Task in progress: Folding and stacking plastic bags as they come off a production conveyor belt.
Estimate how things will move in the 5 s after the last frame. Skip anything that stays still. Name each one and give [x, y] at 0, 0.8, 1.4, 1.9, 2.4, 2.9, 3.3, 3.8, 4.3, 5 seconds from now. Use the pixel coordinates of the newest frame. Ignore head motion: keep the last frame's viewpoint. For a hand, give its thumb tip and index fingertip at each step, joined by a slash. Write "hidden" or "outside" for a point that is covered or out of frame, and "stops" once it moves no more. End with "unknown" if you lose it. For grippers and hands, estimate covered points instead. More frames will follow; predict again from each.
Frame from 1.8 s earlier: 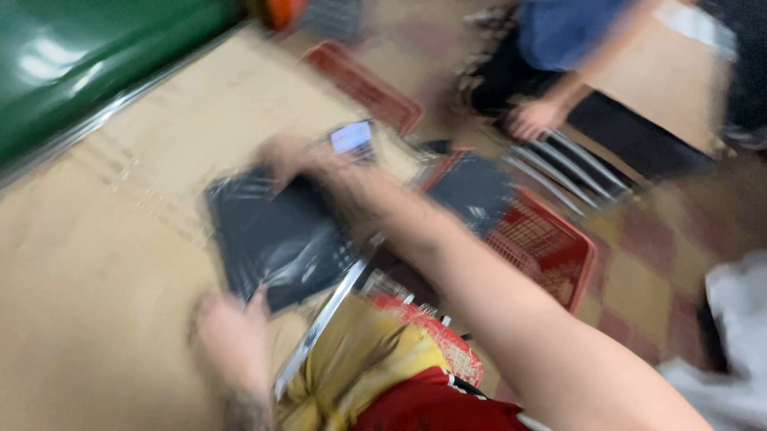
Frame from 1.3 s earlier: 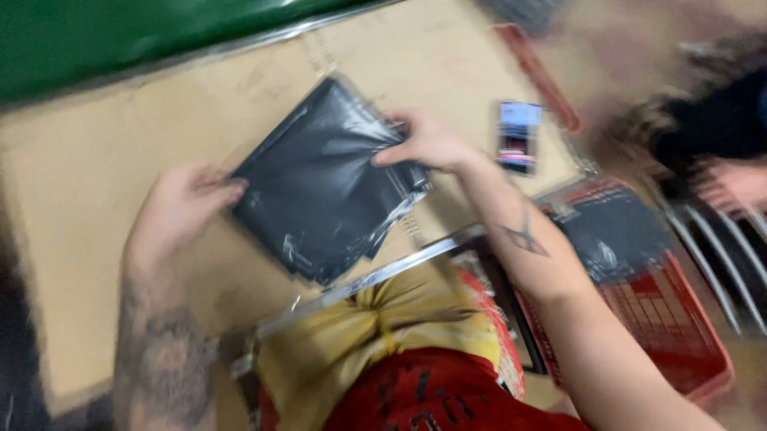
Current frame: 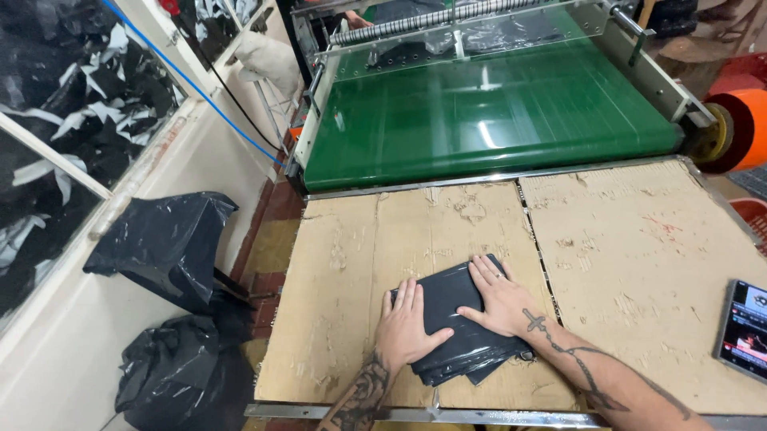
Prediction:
folded black plastic bag bundle: [458, 321] [539, 283] outside outside outside outside stops
left hand: [453, 330]/[418, 284] [535, 304]/[481, 222] outside unknown
right hand: [458, 310]/[470, 263] [540, 303]/[570, 268] outside outside outside [672, 351]/[673, 346] [503, 258]/[518, 250] [508, 263]/[519, 256] [512, 194]/[515, 195] [556, 161]/[549, 166]

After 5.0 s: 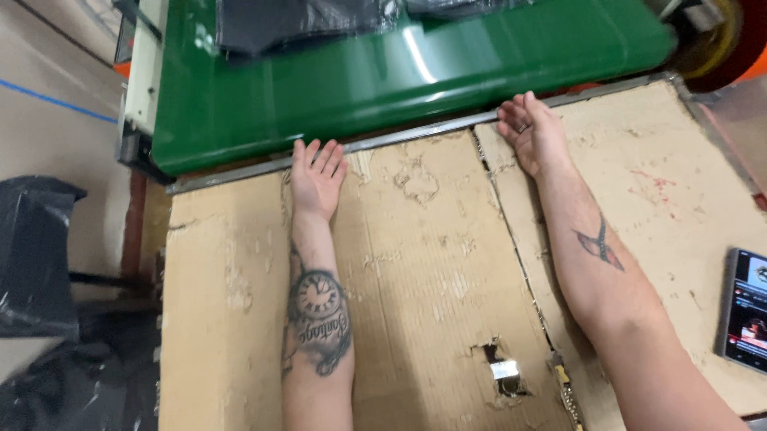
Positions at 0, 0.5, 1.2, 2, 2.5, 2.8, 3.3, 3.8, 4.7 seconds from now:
black plastic bag batch: [461, 6] [518, 59] outside [554, 259] [576, 329] [578, 333] [573, 317] [635, 334] [610, 344]
black plastic bag batch: [300, 22] [295, 78] [298, 246] stops
left hand: [295, 139]/[316, 139] [259, 161]/[250, 153] outside [473, 169]/[461, 167] [447, 306]/[470, 307] [536, 292]/[558, 268] [482, 360]/[431, 325] [612, 397]/[615, 387] unknown
right hand: [526, 89]/[515, 96] [536, 112]/[535, 112] outside [631, 189]/[649, 191] [680, 317]/[653, 302] [605, 298]/[589, 289] [507, 273]/[540, 228] [608, 271]/[588, 258] [534, 286]/[530, 254]

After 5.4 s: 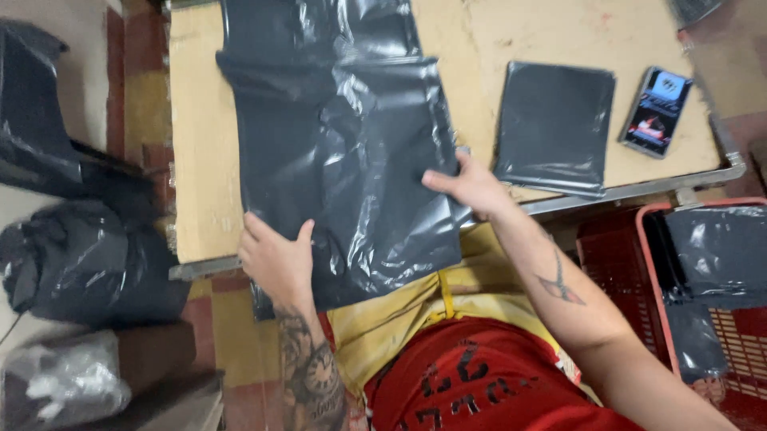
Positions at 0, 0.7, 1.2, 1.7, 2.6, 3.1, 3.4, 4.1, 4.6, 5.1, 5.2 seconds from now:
black plastic bag batch: [555, 127] [555, 127] [555, 127] [555, 127] [555, 127] [555, 127] [555, 127] [555, 127] [567, 136] [558, 148] [562, 134]
black plastic bag batch: [342, 150] [398, 222] [375, 148] [365, 112] [359, 136] [378, 130] [402, 131] [412, 142] [569, 123] [558, 139] [561, 127]
left hand: [310, 221]/[250, 217] [244, 364]/[273, 334] [274, 126]/[251, 124] [269, 75]/[257, 66] [304, 134]/[270, 113] [330, 150]/[322, 164] [459, 173]/[447, 161] [409, 163]/[403, 138] [510, 166]/[486, 183] [530, 179]/[494, 159] [516, 171]/[499, 157]
right hand: [425, 168]/[430, 162] [599, 223]/[553, 215] [429, 82]/[443, 75] [414, 35]/[416, 12] [383, 109]/[405, 63] [323, 91]/[345, 75] [477, 47]/[464, 36] [406, 103]/[390, 81] [595, 79]/[591, 69] [586, 102]/[578, 93] [600, 89]/[591, 77]

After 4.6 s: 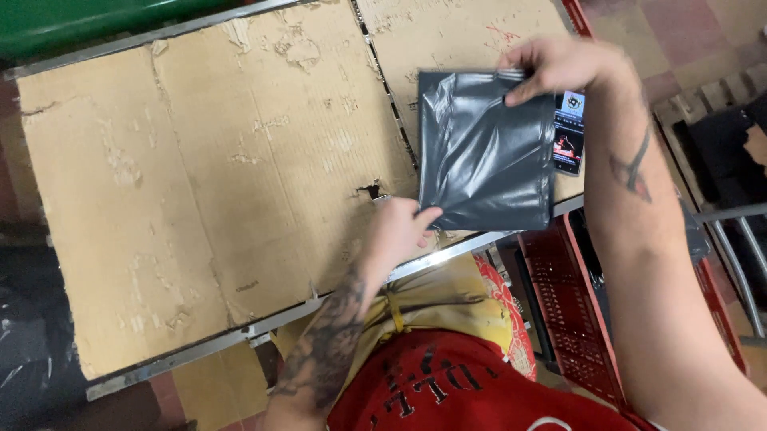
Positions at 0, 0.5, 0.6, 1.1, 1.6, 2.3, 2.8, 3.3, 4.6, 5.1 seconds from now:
black plastic bag batch: [488, 162] [484, 164] [484, 157] [350, 203] [353, 204] [363, 209] [355, 210] [349, 208] [711, 238] [651, 335]
black plastic bag batch: [488, 150] [486, 156] [487, 152] [346, 200] [349, 203] [361, 208] [352, 206] [347, 205] [732, 261] [662, 334]
left hand: [437, 207]/[416, 229] [460, 210]/[422, 191] [443, 211]/[425, 196] outside unknown
right hand: [505, 103]/[500, 92] [502, 116]/[495, 105] [511, 111]/[501, 99] [380, 188]/[382, 164] [387, 190]/[387, 166] [387, 183]/[376, 143] [351, 194]/[344, 145] [344, 199]/[341, 143] [734, 268]/[758, 251] [667, 346]/[676, 347]

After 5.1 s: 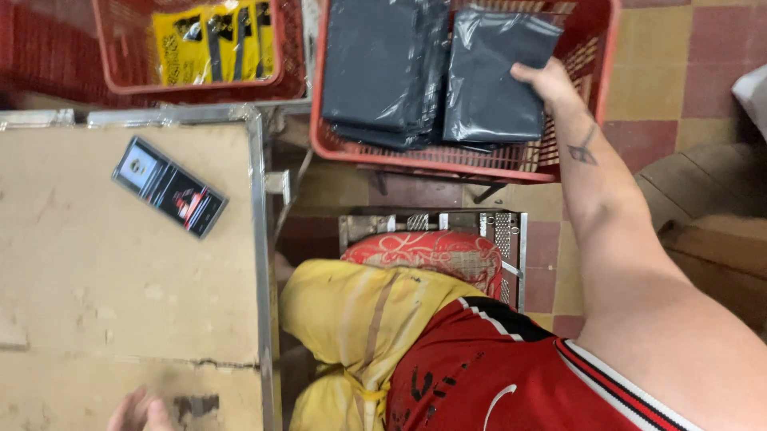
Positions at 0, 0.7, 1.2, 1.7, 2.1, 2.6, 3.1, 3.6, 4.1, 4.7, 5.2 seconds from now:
right hand: [508, 81]/[520, 62] [110, 416]/[118, 405] [151, 410]/[162, 393] [130, 396]/[142, 390] [152, 421]/[165, 392] [148, 413]/[160, 380] [127, 411]/[142, 384] outside outside [168, 360]/[153, 353] outside/[97, 402]

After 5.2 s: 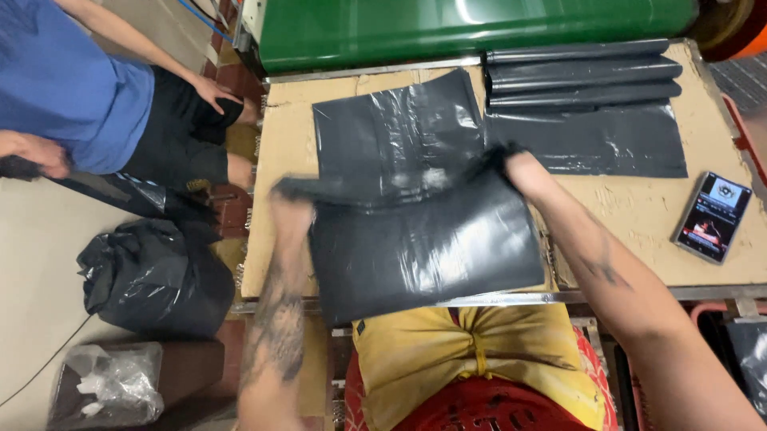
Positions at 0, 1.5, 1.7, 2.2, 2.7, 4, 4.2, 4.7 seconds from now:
black plastic bag batch: [413, 204] [366, 158] [348, 134] [358, 204] [408, 236] [411, 228] [408, 228] [393, 283]
left hand: [310, 191]/[309, 184] [328, 148]/[313, 148] [313, 119]/[292, 110] [311, 228]/[324, 232] [339, 250]/[325, 258] [463, 251]/[475, 224] [462, 251]/[473, 223] [409, 214]/[392, 205]
right hand: [480, 157]/[482, 159] [449, 122]/[471, 100] [435, 110]/[437, 103] [483, 196]/[471, 202] [342, 195]/[366, 163] [412, 193]/[388, 172] [413, 192]/[388, 173] [378, 174]/[366, 132]

